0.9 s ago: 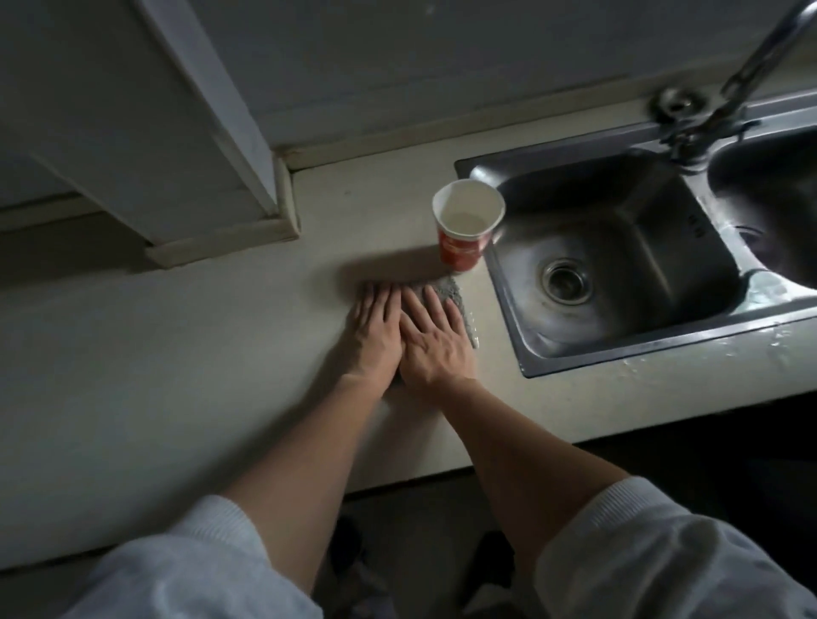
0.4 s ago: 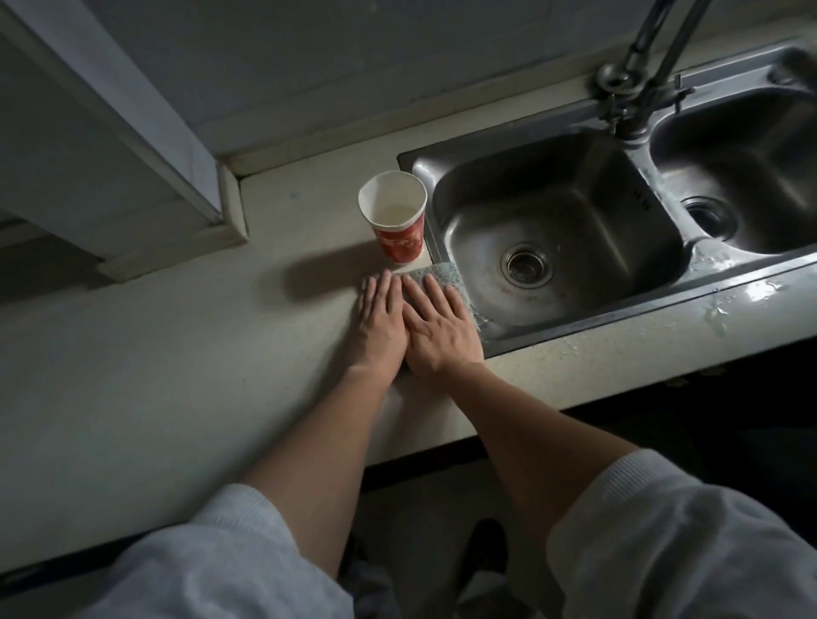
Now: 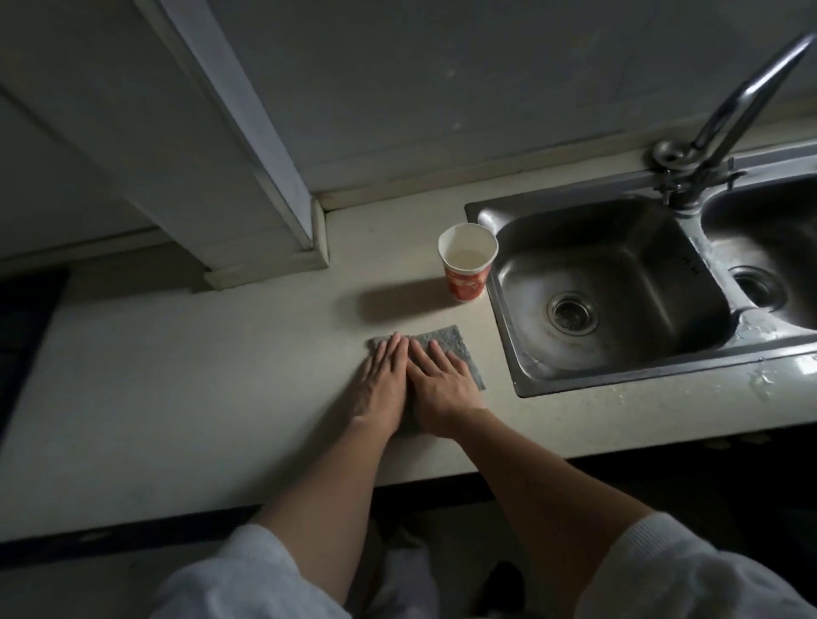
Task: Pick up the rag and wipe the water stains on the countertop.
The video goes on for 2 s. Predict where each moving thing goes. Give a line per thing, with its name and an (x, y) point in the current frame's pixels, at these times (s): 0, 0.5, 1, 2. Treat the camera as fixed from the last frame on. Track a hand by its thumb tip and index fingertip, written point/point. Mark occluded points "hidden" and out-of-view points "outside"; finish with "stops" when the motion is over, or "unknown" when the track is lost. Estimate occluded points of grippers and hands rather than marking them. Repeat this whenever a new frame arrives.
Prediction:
gray rag: (425, 373) (356, 363) (378, 295) (364, 234)
left hand: (396, 367)/(399, 333) (328, 343)/(336, 312) (367, 307)/(362, 270) (347, 251)/(348, 232)
right hand: (411, 388)/(401, 342) (355, 383)/(354, 337) (369, 322)/(372, 270) (374, 234)/(380, 219)

